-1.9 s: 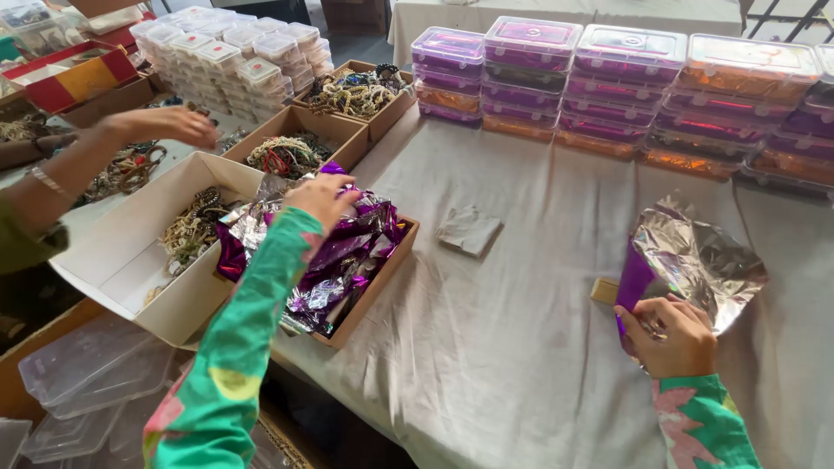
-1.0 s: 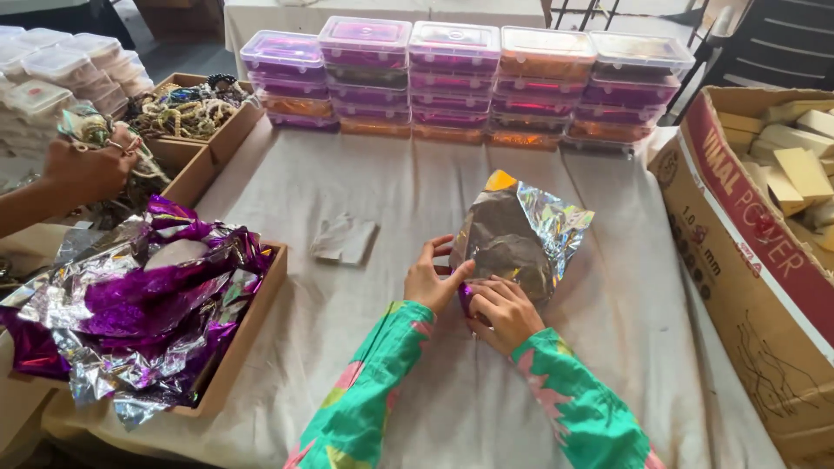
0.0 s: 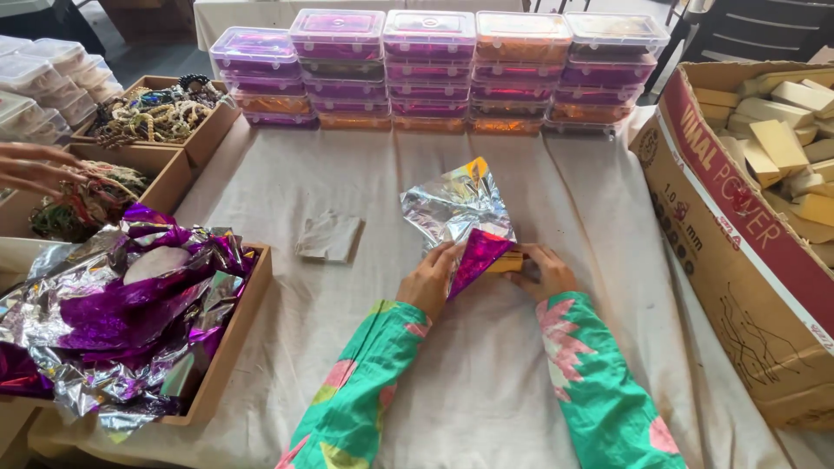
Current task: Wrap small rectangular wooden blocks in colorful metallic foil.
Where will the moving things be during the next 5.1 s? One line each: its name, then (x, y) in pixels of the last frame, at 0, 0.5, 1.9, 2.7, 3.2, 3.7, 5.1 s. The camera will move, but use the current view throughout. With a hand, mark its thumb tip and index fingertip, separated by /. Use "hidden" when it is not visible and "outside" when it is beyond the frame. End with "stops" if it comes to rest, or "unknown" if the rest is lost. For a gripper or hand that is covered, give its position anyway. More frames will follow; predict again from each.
purple and silver foil sheet: (463, 221) (469, 221) (469, 228) (493, 236) (493, 239) (507, 234) (498, 230)
wooden block: (504, 263) (545, 236) (477, 259) (499, 283) (507, 286) (510, 282) (497, 269)
smooth oval stone: (156, 264) (156, 264) (156, 264) (156, 264) (156, 264) hidden (153, 293)
left hand: (453, 264)/(460, 246) (472, 287)/(469, 257) (512, 363)/(516, 310) (495, 333)/(481, 313) (520, 372)/(526, 339) (136, 261)/(137, 248) (179, 317)/(136, 274)
right hand: (507, 275)/(516, 247) (551, 254)/(563, 226) (502, 275)/(506, 246) (520, 291)/(514, 261) (519, 296)/(520, 266) (526, 291)/(528, 261) (531, 284)/(532, 255)

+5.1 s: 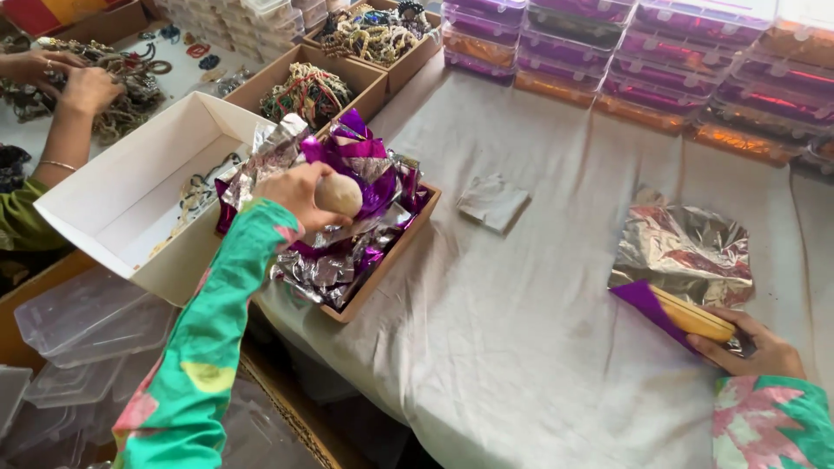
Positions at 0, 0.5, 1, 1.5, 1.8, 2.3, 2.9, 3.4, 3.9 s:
purple and silver foil sheet: (680, 264) (686, 265) (682, 269) (694, 269) (688, 264) (691, 256) (709, 260) (705, 265) (698, 265)
wooden block: (692, 315) (693, 313) (688, 318) (700, 331) (687, 319) (686, 322) (672, 312) (693, 312) (684, 310)
left hand: (349, 224)/(329, 174) (358, 190)/(335, 167) (541, 212)/(541, 174) (658, 332)/(669, 314) (650, 346)/(648, 323) (647, 330)/(663, 276) (650, 314)/(651, 284) (658, 334)/(667, 299) (649, 325)/(659, 297)
right hand: (698, 342)/(714, 311) (699, 342)/(713, 309) (696, 342)/(708, 313) (702, 353)/(714, 317) (697, 346)/(711, 313) (701, 348)/(714, 311) (707, 325)/(709, 304) (691, 350)/(711, 307) (696, 333)/(709, 308)

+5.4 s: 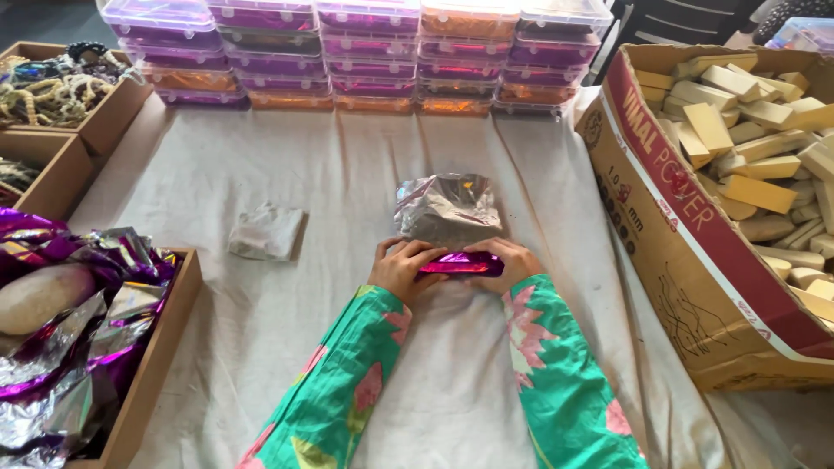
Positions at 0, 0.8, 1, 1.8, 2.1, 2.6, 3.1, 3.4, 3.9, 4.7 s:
purple and silver foil sheet: (450, 224) (454, 232) (449, 231) (447, 236) (445, 234) (443, 236) (447, 239) (444, 242) (440, 251) (440, 256)
left hand: (445, 277)/(444, 250) (444, 282)/(434, 246) (445, 277)/(429, 243) (436, 288)/(429, 248) (437, 286)/(428, 247) (439, 275)/(421, 250) (431, 277)/(413, 253) (433, 274)/(417, 235) (431, 262)/(415, 250) (419, 244)/(398, 228)
right hand: (468, 283)/(469, 250) (471, 276)/(479, 245) (472, 272)/(478, 244) (470, 267)/(473, 247) (466, 266)/(465, 236) (463, 279)/(461, 244) (465, 270)/(476, 247) (465, 268)/(474, 248) (462, 260)/(474, 242) (465, 252)/(472, 240)

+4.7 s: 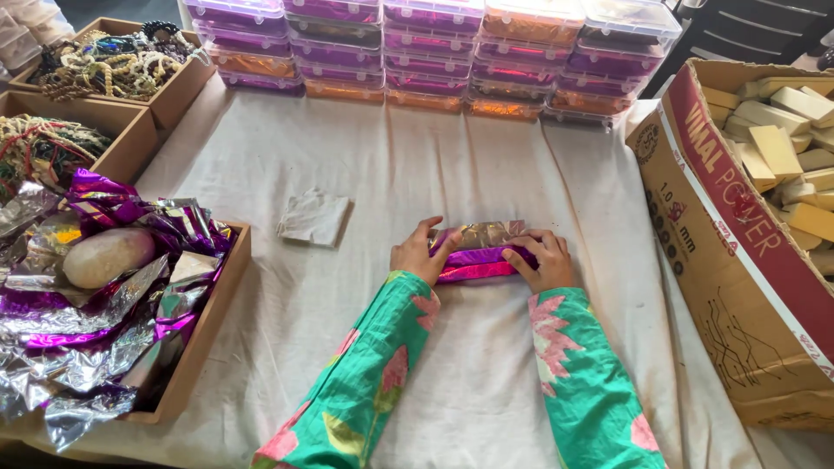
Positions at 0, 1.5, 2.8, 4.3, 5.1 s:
purple and silver foil sheet: (480, 254) (491, 268) (494, 264) (363, 200) (363, 200)
folded white cloth: (314, 218) (314, 218) (314, 218) hidden (310, 177)
left hand: (460, 240)/(439, 222) (483, 271)/(476, 237) (476, 279)/(473, 253) (332, 206)/(320, 200) (319, 185)/(291, 184)

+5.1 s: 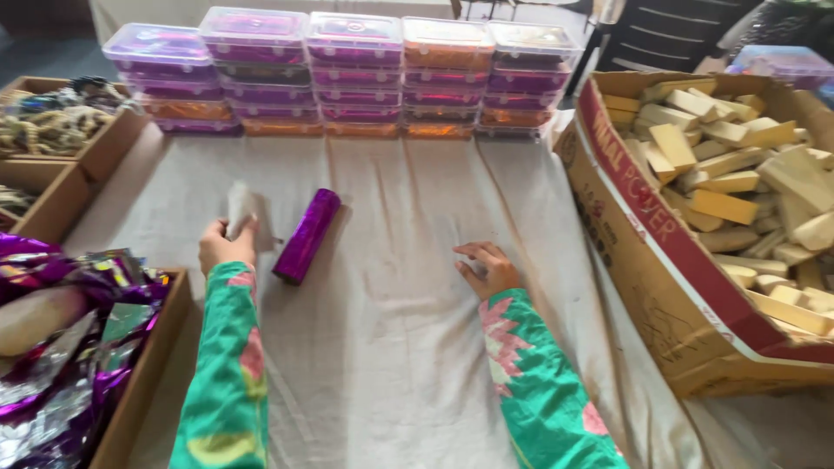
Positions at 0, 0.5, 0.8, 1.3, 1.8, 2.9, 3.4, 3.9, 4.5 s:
folded white cloth: (248, 215) (438, 264) (431, 265) (434, 261) (437, 264) (439, 261) (426, 249) (350, 229) (448, 233)
wooden block: hidden hidden hidden hidden hidden hidden hidden (421, 265) (456, 274)
left hand: (261, 221)/(233, 223) (446, 267)/(433, 262) (431, 263)/(422, 259) (434, 260)/(422, 258) (436, 260)/(425, 258) (441, 259)/(430, 260) (431, 253)/(415, 251) (355, 230)/(347, 232) (445, 251)/(438, 241)
right hand: (459, 265)/(457, 250) (510, 226)/(512, 209) (711, 128)/(735, 101) (699, 220)/(717, 174) (669, 206)/(687, 187) (647, 204)/(652, 188) (687, 161)/(722, 137) (439, 260)/(424, 252) (453, 246)/(466, 213)

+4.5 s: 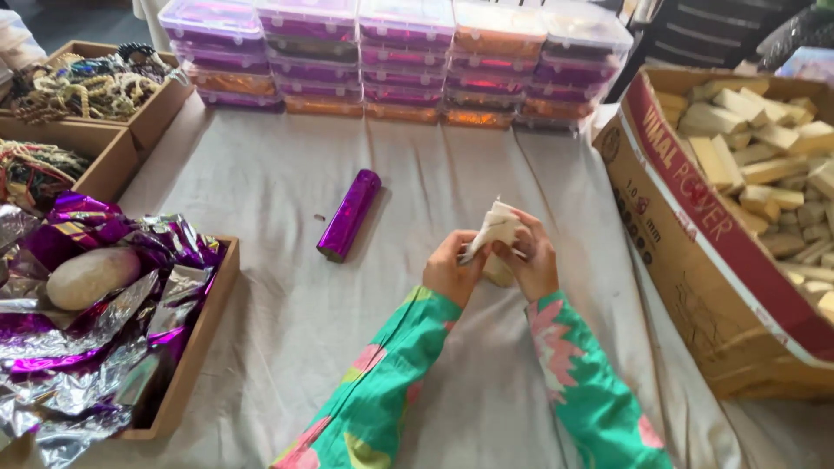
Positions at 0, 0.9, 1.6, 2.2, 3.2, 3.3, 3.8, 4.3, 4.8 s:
folded white cloth: (496, 229) (481, 275) (524, 246) (462, 280) (471, 261) (476, 260) (498, 252) (490, 266) (482, 270)
wooden block: (498, 272) (459, 283) (483, 278) (494, 267) (499, 259) (503, 259) (482, 273) (487, 271) (498, 264)
left hand: (488, 248)/(480, 237) (449, 269)/(450, 249) (468, 287)/(463, 262) (461, 283)/(458, 244) (470, 289)/(464, 247) stops
right hand: (495, 243)/(510, 210) (494, 284)/(485, 266) (546, 253)/(532, 238) (470, 286)/(458, 280) (483, 289)/(466, 271) (500, 284)/(475, 267) (518, 271)/(501, 254) (504, 282)/(485, 268) (482, 293)/(464, 281)

